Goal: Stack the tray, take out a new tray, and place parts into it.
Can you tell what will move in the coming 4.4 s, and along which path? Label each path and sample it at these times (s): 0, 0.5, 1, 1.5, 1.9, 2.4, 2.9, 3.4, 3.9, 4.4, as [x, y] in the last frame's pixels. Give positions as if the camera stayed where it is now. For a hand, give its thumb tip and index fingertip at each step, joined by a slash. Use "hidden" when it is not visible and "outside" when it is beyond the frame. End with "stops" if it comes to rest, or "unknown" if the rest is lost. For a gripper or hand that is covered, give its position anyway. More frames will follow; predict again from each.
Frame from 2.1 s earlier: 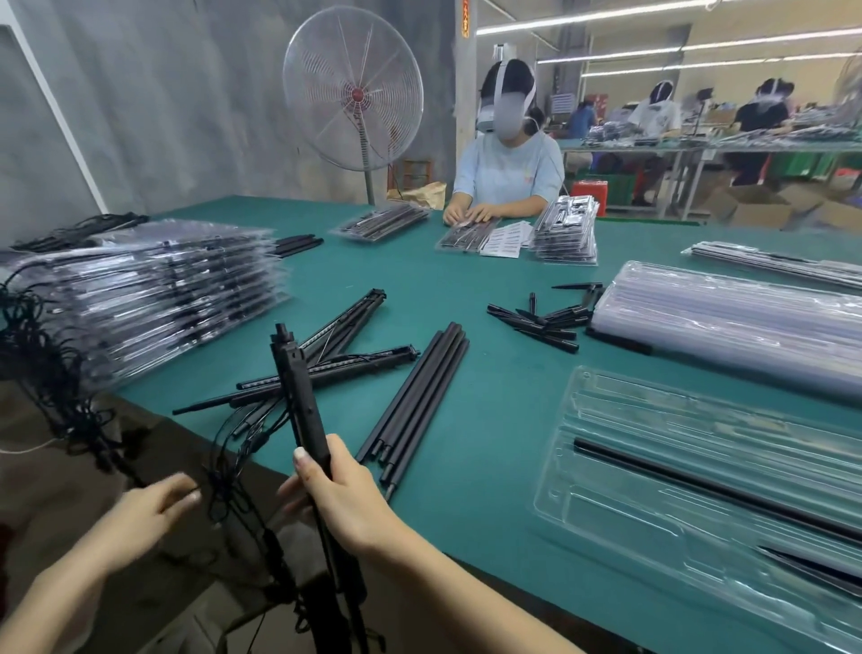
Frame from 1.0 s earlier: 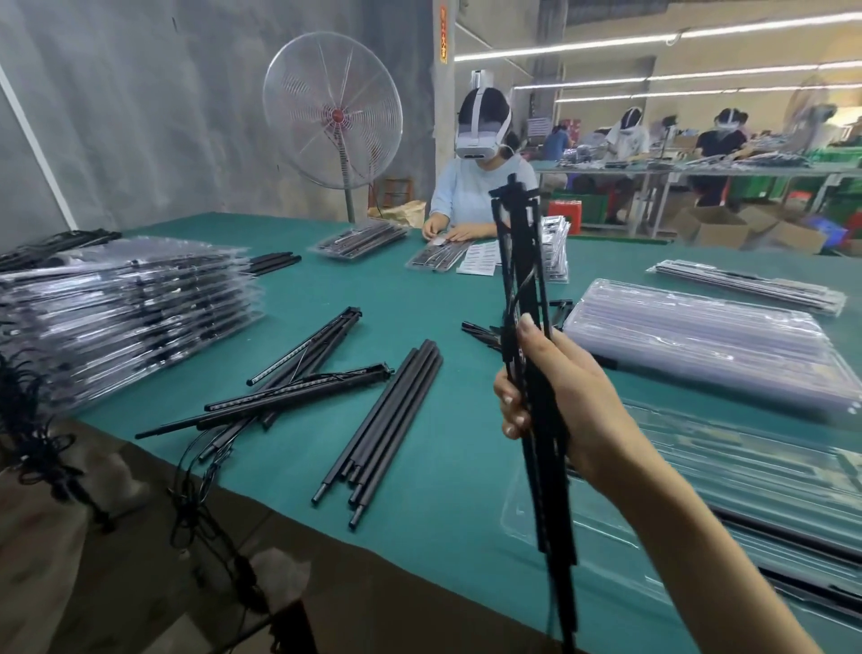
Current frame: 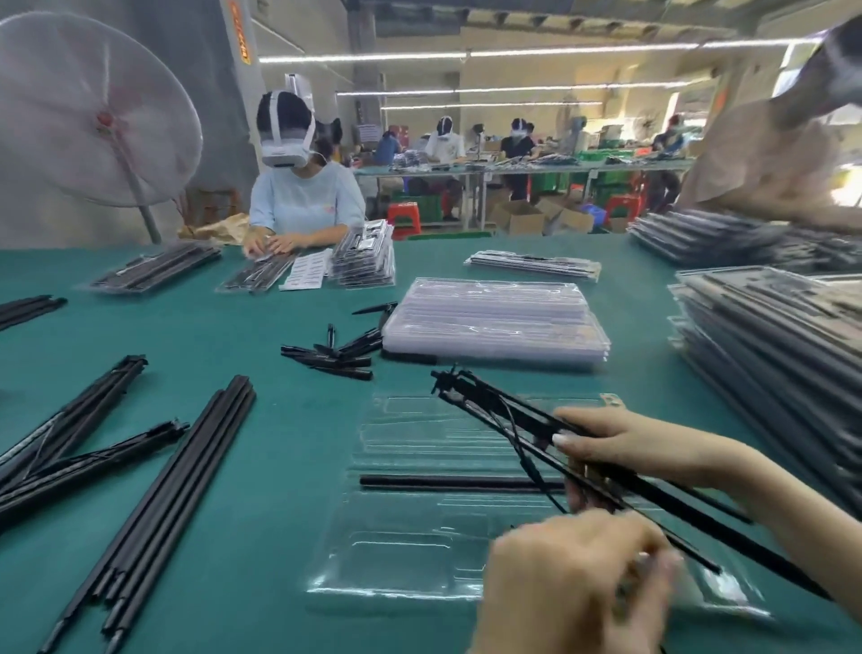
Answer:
black multi-arm lamp with cable: [593, 461] [563, 474] [538, 474] [511, 459] [490, 472] [533, 449] [499, 474] [506, 505] [500, 508] [511, 506]
left hand: [592, 466]/[589, 467] [426, 414]/[427, 413] [416, 427]/[416, 428] [379, 424]/[384, 431] [331, 444]/[342, 452] [361, 431]/[381, 439] [346, 450]/[362, 464] [359, 472]/[349, 483] [381, 474]/[391, 458] [443, 504]/[453, 447]
right hand: [550, 441]/[537, 442] [520, 455]/[527, 466] [514, 444]/[520, 470] [507, 449]/[510, 433] [582, 530]/[599, 549] unknown

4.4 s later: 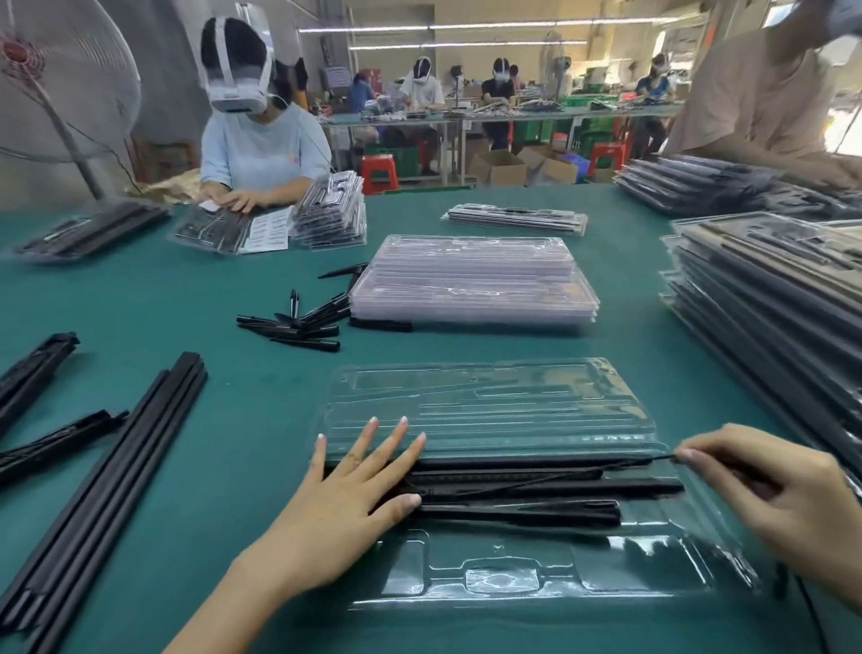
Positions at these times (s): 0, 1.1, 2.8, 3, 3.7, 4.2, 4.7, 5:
black multi-arm lamp with cable: [492, 494] [479, 493] [499, 495] [507, 491] [471, 494] [470, 491] [468, 488] [454, 485]
left hand: [415, 494]/[426, 428] [433, 484]/[485, 428] [228, 550]/[257, 520] [418, 572]/[433, 530] [467, 528]/[484, 525] [501, 561]/[507, 562] [490, 536]/[492, 568] [524, 496]/[541, 442]
right hand: [671, 461]/[679, 467] [659, 500]/[673, 497] [659, 434]/[654, 421] [673, 447]/[664, 426] [676, 463]/[657, 461] [712, 535]/[695, 489] [730, 536]/[718, 489] [749, 519]/[754, 469]

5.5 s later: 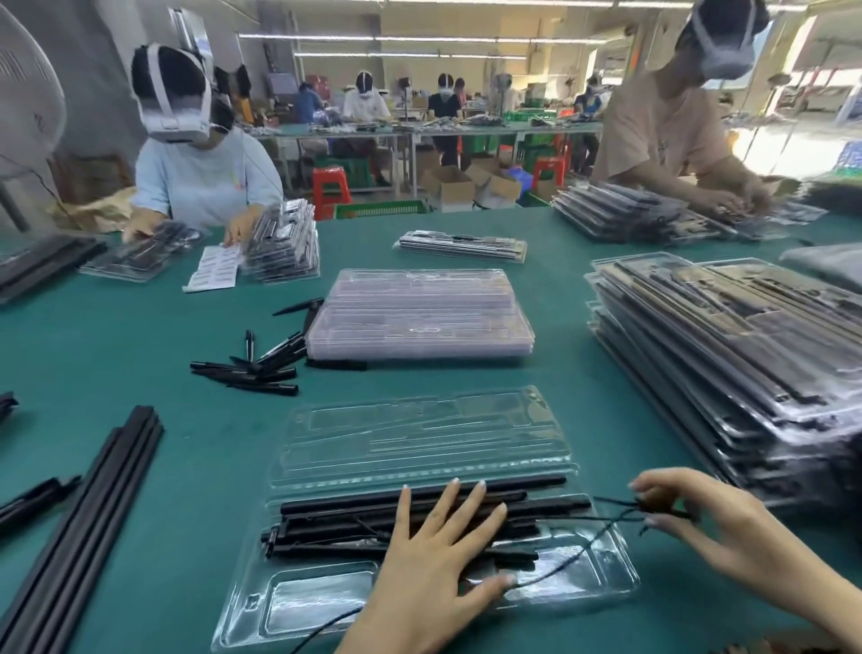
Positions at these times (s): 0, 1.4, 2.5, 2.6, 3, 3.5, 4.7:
left hand: [509, 579]/[506, 538] [505, 577]/[523, 513] [543, 638]/[537, 588] [542, 643]/[534, 587] outside/[539, 591] outside/[549, 586] outside/[546, 594]
right hand: [642, 512]/[633, 489] [564, 555]/[549, 556] [569, 572]/[533, 555] [582, 580]/[541, 544] [583, 606]/[551, 551] [584, 576]/[553, 515] [444, 388]/[449, 358]

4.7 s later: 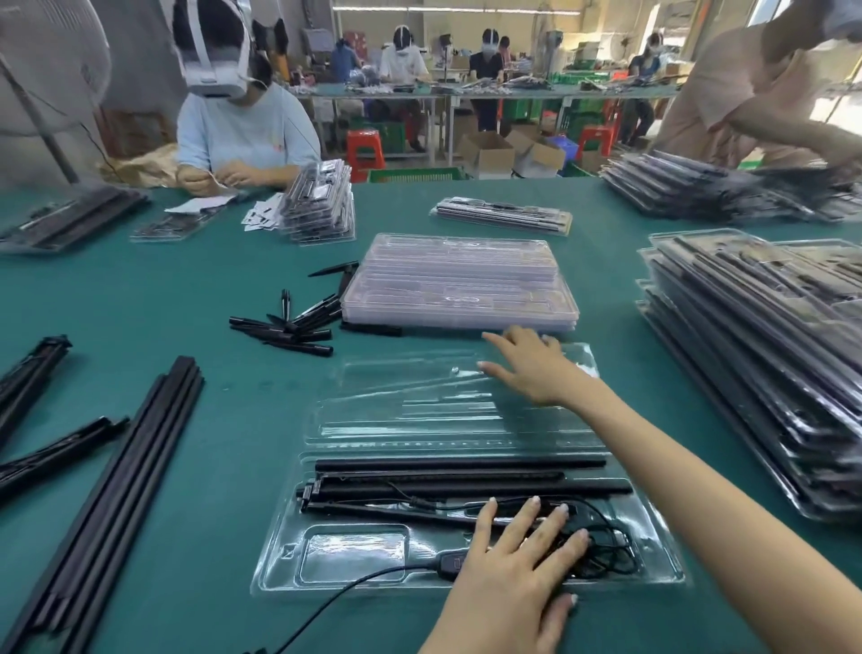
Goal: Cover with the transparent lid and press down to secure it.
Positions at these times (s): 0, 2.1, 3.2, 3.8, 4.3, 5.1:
clear plastic clamshell tray: [465, 485] [467, 520] [471, 513] [472, 513] [456, 516] [453, 523]
left hand: [572, 649]/[579, 575] [222, 587]/[211, 576] [223, 517]/[218, 508] [322, 531]/[324, 517] [530, 496]/[547, 458] [538, 490]/[564, 455]
right hand: [481, 360]/[487, 330] [564, 575]/[557, 495] [558, 568]/[554, 489] [555, 564]/[554, 499] [555, 578]/[544, 505] [639, 557]/[561, 418]

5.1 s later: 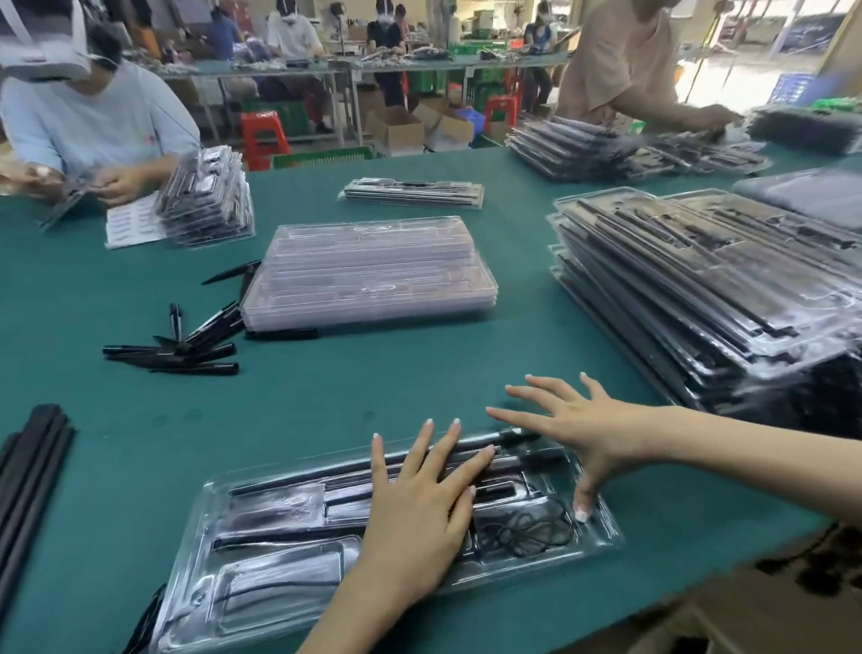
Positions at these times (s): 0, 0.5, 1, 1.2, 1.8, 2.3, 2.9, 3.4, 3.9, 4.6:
clear plastic clamshell tray: [393, 533] [388, 531] [385, 528] [388, 534] [411, 521] [404, 517] [409, 519] [411, 521] [419, 534] [406, 538]
left hand: [475, 479]/[498, 437] [587, 491]/[555, 414] [602, 492]/[543, 414] [596, 492]/[527, 411] [378, 463]/[377, 420] [413, 529]/[392, 424] [424, 527]/[393, 428] [400, 521]/[364, 427] [195, 584]/[171, 548] [216, 579]/[189, 565]
right hand: [579, 521]/[491, 398] [582, 512]/[501, 384] [580, 504]/[506, 382] [582, 509]/[504, 379] [441, 456]/[455, 351] [407, 538]/[405, 420] [418, 534]/[403, 428] [399, 544]/[406, 421] [191, 583]/[200, 437] [218, 597]/[162, 489]

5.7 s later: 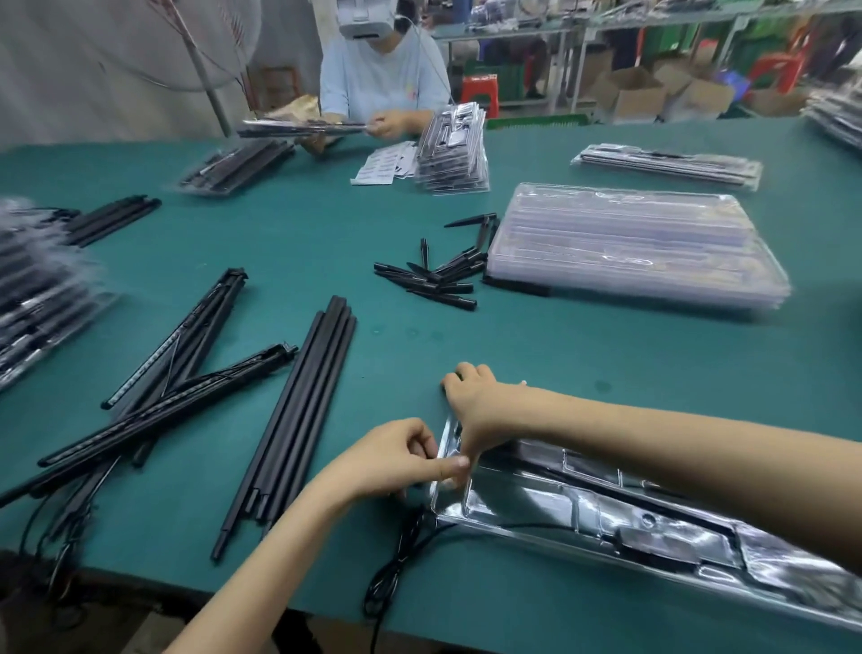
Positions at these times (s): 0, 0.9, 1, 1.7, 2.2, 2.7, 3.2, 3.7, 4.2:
black multi-arm lamp with cable: [640, 499] [630, 495] [627, 494] [644, 492] [644, 503] [658, 494] [652, 494] [649, 489] [618, 479]
clear plastic clamshell tray: [646, 519] [630, 519] [633, 514] [652, 509] [652, 517] [664, 506] [665, 509] [659, 509] [640, 501]
left hand: [468, 464]/[435, 459] [475, 478]/[429, 475] [465, 487]/[424, 491] [452, 499]/[464, 483] [449, 498]/[463, 486] [465, 470]/[462, 478] [462, 476]/[456, 487] [464, 468]/[447, 490] [458, 479]/[453, 499]
right hand: [452, 481]/[451, 395] [455, 477]/[420, 388] [448, 481]/[433, 385] [448, 471]/[445, 391] [442, 472]/[443, 393] [429, 419]/[442, 382] [438, 398]/[445, 374] [788, 422]/[782, 391] outside

